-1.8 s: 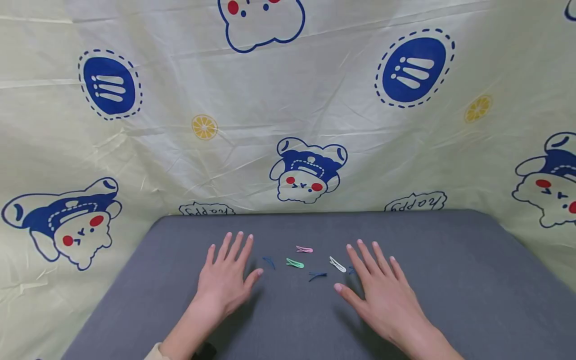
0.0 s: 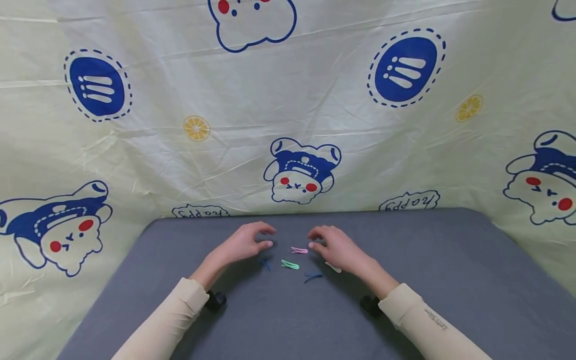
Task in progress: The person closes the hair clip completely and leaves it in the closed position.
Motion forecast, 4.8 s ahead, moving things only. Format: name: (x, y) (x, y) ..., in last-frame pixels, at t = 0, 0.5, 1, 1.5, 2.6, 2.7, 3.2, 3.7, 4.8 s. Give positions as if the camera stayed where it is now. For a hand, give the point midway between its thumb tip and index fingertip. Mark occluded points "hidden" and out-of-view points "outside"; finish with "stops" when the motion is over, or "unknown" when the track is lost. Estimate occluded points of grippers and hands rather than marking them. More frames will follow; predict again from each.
pink hair clip: (300, 250) (300, 250) (299, 250) (299, 252) (304, 246) (304, 245) (305, 245) (307, 248) (307, 268)
left hand: (284, 237) (289, 244) (293, 248) (293, 247) (291, 243) (291, 244) (292, 245) (292, 248) (293, 272)
right hand: (318, 241) (313, 246) (311, 250) (313, 251) (318, 245) (318, 245) (320, 244) (323, 248) (325, 268)

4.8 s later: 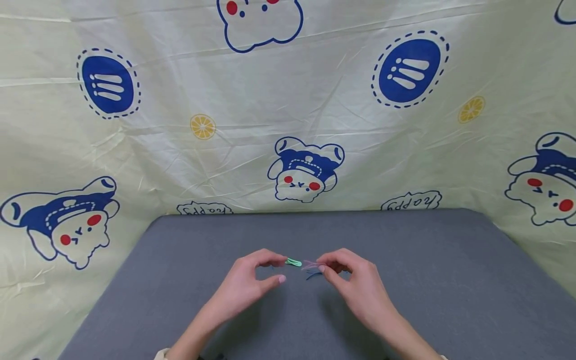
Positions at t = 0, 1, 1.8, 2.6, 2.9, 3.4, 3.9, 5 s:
pink hair clip: (311, 264) (307, 283) (302, 286) (304, 288) (302, 289) (301, 290) (291, 285) (272, 290)
left hand: (296, 268) (313, 282) (309, 284) (311, 289) (308, 287) (306, 289) (297, 286) (277, 290)
right hand: (328, 264) (323, 283) (317, 286) (320, 281) (317, 285) (315, 292) (306, 286) (290, 291)

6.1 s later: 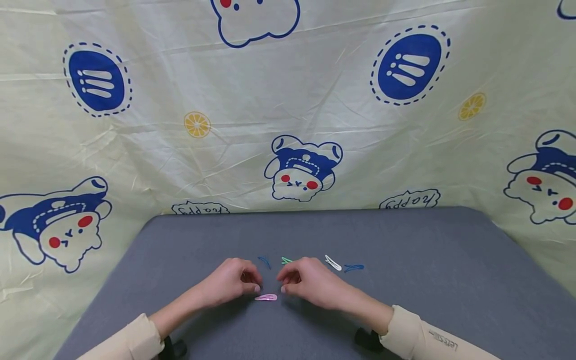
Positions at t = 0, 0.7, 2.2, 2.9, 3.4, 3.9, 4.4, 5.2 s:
green hair clip: (288, 261) (288, 261) (291, 265) (290, 260) (293, 252) (299, 252) (303, 259) (313, 282)
left hand: (271, 285) (281, 251) (291, 258) (289, 250) (290, 248) (290, 248) (292, 257) (298, 282)
right hand: (291, 284) (309, 258) (305, 264) (304, 257) (307, 251) (313, 251) (317, 258) (329, 280)

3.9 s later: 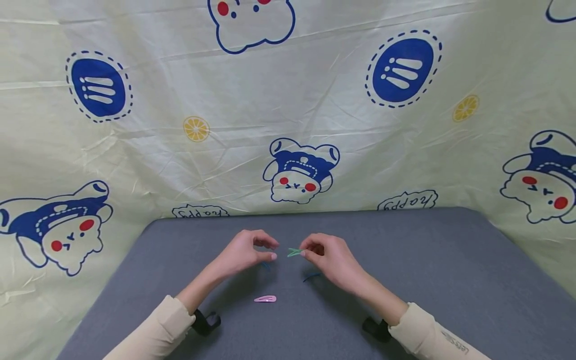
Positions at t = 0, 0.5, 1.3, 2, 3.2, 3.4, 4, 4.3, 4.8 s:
green hair clip: (296, 252) (300, 259) (310, 280) (306, 292) (302, 297) (302, 302) (301, 295) stops
left hand: (288, 249) (290, 258) (296, 282) (308, 292) stops
right hand: (311, 252) (315, 258) (326, 280) (321, 292) (318, 294) (318, 297) (319, 287) (317, 293) (314, 294)

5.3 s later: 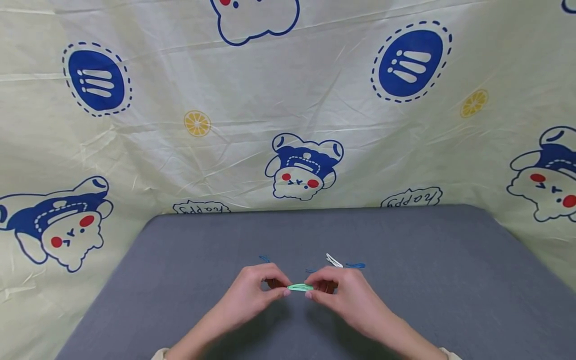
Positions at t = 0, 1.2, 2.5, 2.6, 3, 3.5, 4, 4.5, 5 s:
left hand: (301, 289) (300, 293) (300, 288) (300, 283) (307, 274) (307, 274) (307, 276) (306, 276) (302, 271)
right hand: (314, 290) (314, 292) (325, 286) (329, 281) (333, 273) (328, 271) stops

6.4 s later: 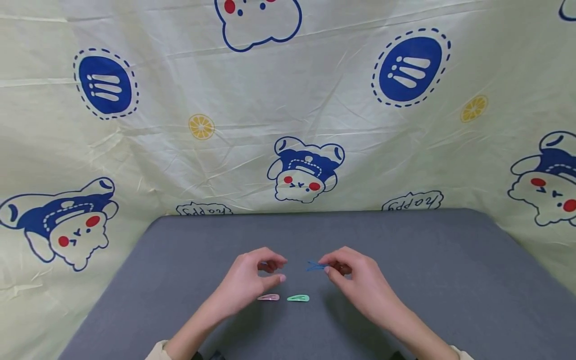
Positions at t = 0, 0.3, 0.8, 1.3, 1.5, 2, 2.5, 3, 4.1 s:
blue hair clip: (317, 266) (320, 275) (320, 286) (314, 295) (312, 297) (310, 292) (310, 292) (311, 299) (307, 296)
left hand: (297, 269) (298, 277) (305, 287) (319, 295) (320, 296) (316, 294) stops
right hand: (331, 267) (334, 275) (334, 284) (328, 293) (326, 295) (324, 293) (326, 290) (328, 297) (325, 291)

